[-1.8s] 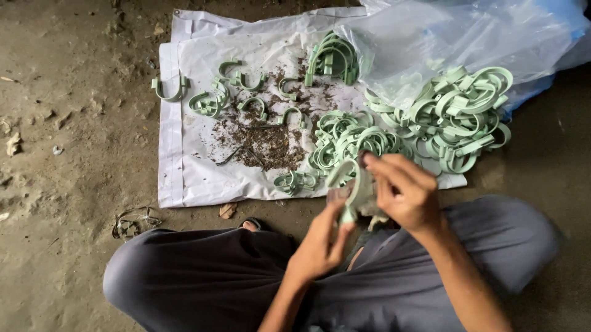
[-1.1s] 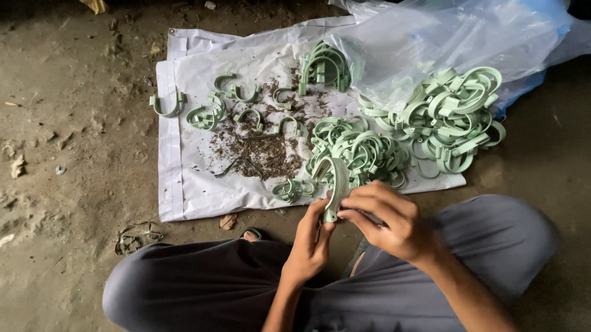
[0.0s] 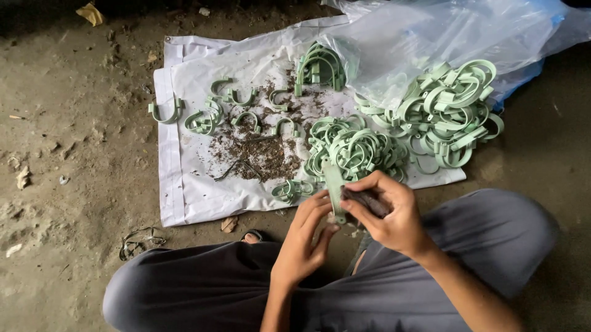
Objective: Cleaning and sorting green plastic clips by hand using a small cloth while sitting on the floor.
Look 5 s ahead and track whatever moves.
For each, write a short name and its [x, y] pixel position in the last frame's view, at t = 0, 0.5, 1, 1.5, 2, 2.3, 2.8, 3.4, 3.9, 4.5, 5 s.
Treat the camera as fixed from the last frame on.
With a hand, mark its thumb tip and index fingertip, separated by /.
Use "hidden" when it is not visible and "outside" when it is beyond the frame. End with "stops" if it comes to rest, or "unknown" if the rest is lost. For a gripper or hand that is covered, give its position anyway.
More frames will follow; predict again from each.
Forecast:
green U-shaped plastic clip: [334, 189] [319, 192] [329, 186] [344, 200] [319, 214] [321, 216] [326, 213] [326, 209] [315, 201] [294, 204] [279, 204]
small brownish cloth rag: [365, 203] [336, 210] [343, 215] [368, 205] [351, 211] [358, 209] [344, 224] [357, 218] [343, 216] [337, 202] [344, 211]
left hand: [335, 225]/[335, 208] [316, 214]/[321, 212] [319, 216]/[329, 218] [333, 230]/[345, 223] [322, 224]/[325, 223] [322, 229]/[328, 229] [333, 228]/[330, 232] [334, 230]/[330, 214] [314, 217]/[321, 212] [320, 226]/[327, 207] [299, 221]/[312, 208]
right hand: [343, 205]/[351, 193] [333, 219]/[326, 211] [343, 205]/[337, 205] [354, 199]/[359, 192] [355, 200]/[357, 193] [349, 204]/[347, 193] [339, 206]/[335, 197] [339, 209]/[339, 201] [331, 217]/[331, 216] [344, 188]/[341, 186] [354, 197]/[351, 196]

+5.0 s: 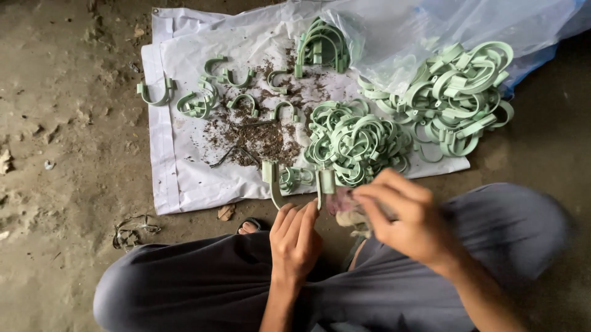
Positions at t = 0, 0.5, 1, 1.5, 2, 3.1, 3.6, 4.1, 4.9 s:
green U-shaped plastic clip: [281, 198] [293, 198] [326, 199] [353, 197] [359, 196] [344, 186] [338, 184] [337, 187] [335, 190]
small brownish cloth rag: [351, 208] [350, 210] [362, 208] [367, 201] [389, 199] [380, 207] [366, 212] [350, 214] [351, 203]
left hand: [301, 217]/[315, 203] [315, 218]/[328, 208] [318, 220]/[330, 216] [331, 231]/[352, 238] [342, 240]/[357, 238] [346, 227]/[344, 218] [343, 223]/[340, 215] [342, 227]/[342, 219] [334, 214]/[336, 223]
right hand: [362, 194]/[359, 193] [349, 194]/[346, 189] [363, 206]/[360, 204] [352, 192]/[343, 171] [384, 179]/[381, 165] [350, 199]/[353, 198] [349, 213]/[340, 205] [344, 198]/[334, 193] [345, 173]/[338, 169]

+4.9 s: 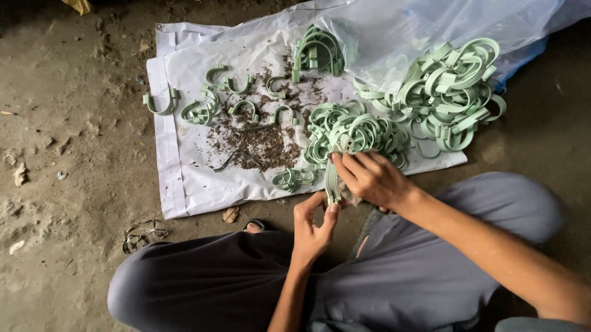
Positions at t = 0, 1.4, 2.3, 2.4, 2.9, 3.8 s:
green U-shaped plastic clip: [332, 181] [321, 196] [326, 185] [325, 182] [328, 184] [331, 187]
small brownish cloth rag: [349, 194] [333, 190] [348, 185] [346, 178] [347, 183] [353, 172]
left hand: [333, 203]/[336, 212] [314, 196]/[326, 205] [313, 205]/[326, 208] [316, 204]/[329, 204] [319, 205]/[332, 207] [325, 209]/[334, 208]
right hand: [342, 165]/[335, 162] [322, 181]/[318, 183] [335, 184]/[325, 179] [336, 188]/[324, 183] [336, 179]/[328, 178] [340, 194]/[332, 184]

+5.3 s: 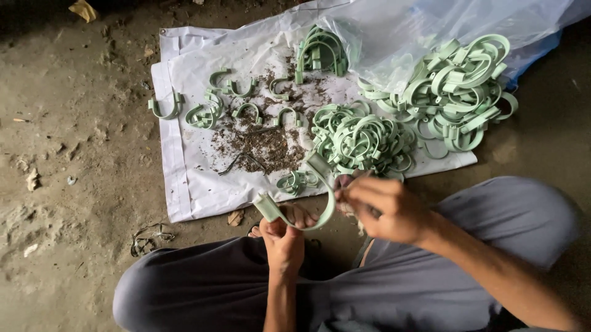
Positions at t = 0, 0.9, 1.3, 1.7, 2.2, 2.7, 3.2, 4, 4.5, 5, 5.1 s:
green U-shaped plastic clip: [319, 214] [311, 207] [321, 178] [321, 175] [327, 175] [328, 174] [339, 186] [348, 194] [384, 218] [304, 202] [305, 208]
small brownish cloth rag: [353, 196] [361, 200] [357, 202] [351, 210] [350, 207] [347, 198] [366, 185] [362, 188] [341, 201] [343, 194] [350, 200]
left hand: [294, 226]/[296, 225] [285, 205]/[298, 191] [307, 204]/[313, 189] [335, 210]/[327, 196] [326, 211]/[328, 201] [332, 216]/[326, 201] [328, 229]/[334, 217] [346, 229]/[344, 213] [345, 241]/[362, 238] [278, 219]/[297, 237] [275, 217]/[292, 238]
right hand: [352, 199]/[343, 194] [345, 199]/[334, 195] [346, 207]/[339, 194] [336, 205]/[334, 202] [338, 204]/[337, 195] [352, 184]/[344, 178] [356, 180]/[361, 168] [344, 189]/[341, 173] [333, 176]/[348, 179] [335, 191]/[322, 176] [332, 204]/[320, 195]

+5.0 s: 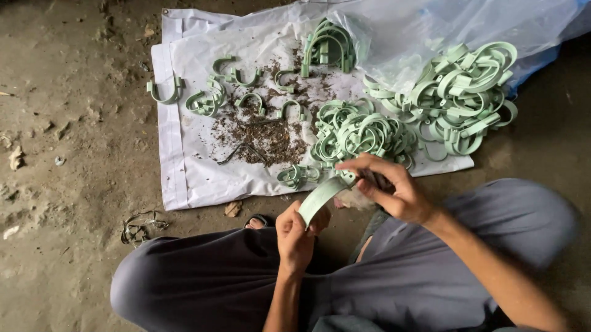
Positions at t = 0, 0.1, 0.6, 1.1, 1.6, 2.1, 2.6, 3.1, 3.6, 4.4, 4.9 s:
green U-shaped plastic clip: [322, 195] [322, 200] [337, 170] [315, 177] [345, 178] [329, 178] [330, 188] [319, 185] [308, 186] [308, 189] [310, 180]
small brownish cloth rag: [362, 189] [368, 195] [376, 196] [368, 193] [363, 182] [370, 193] [367, 182] [357, 186] [354, 183] [361, 186] [361, 182]
left hand: [298, 211]/[313, 230] [293, 208]/[307, 230] [350, 215]/[338, 194] [339, 203]/[338, 189] [355, 210]/[356, 197] [334, 207]/[347, 190] [339, 205]/[343, 208] [329, 203]/[328, 211] [338, 202]/[327, 191] [335, 203]/[327, 190] [326, 192]/[323, 174]
right hand: [354, 185]/[340, 169] [350, 199]/[338, 189] [348, 217]/[350, 196] [365, 196]/[356, 181] [354, 200]/[351, 189] [380, 187]/[367, 180] [354, 201]/[346, 200] [349, 206]/[343, 210] [349, 194]/[341, 195] [357, 205]/[342, 205] [357, 197]/[337, 193]

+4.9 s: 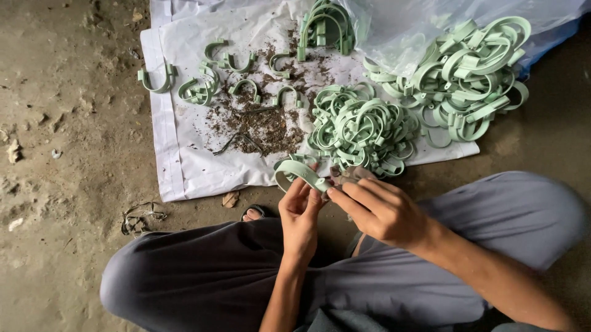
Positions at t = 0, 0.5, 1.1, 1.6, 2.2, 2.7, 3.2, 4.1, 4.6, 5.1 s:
green U-shaped plastic clip: [301, 172] [295, 180] [293, 181] [292, 182] [330, 169] [336, 171] [338, 172] [340, 167] [327, 175] [331, 180]
small brownish cloth rag: [351, 177] [349, 175] [347, 179] [349, 190] [363, 187] [362, 190] [362, 195] [366, 190] [368, 173] [384, 174]
left hand: [318, 186]/[315, 166] [304, 182]/[307, 164] [298, 181]/[304, 168] [301, 183]/[303, 168] [323, 187]/[341, 187] [329, 188]/[339, 183] [328, 194]/[337, 197] [337, 194]/[338, 198] [318, 198]/[328, 205] [316, 192]/[328, 205]
right hand: [345, 193]/[325, 189] [337, 189]/[325, 187] [331, 195]/[322, 193] [333, 186]/[325, 183] [355, 168]/[352, 148] [342, 183]/[337, 182] [352, 179]/[350, 179] [349, 186]/[353, 184] [378, 169]/[385, 162] [373, 159]/[373, 153]

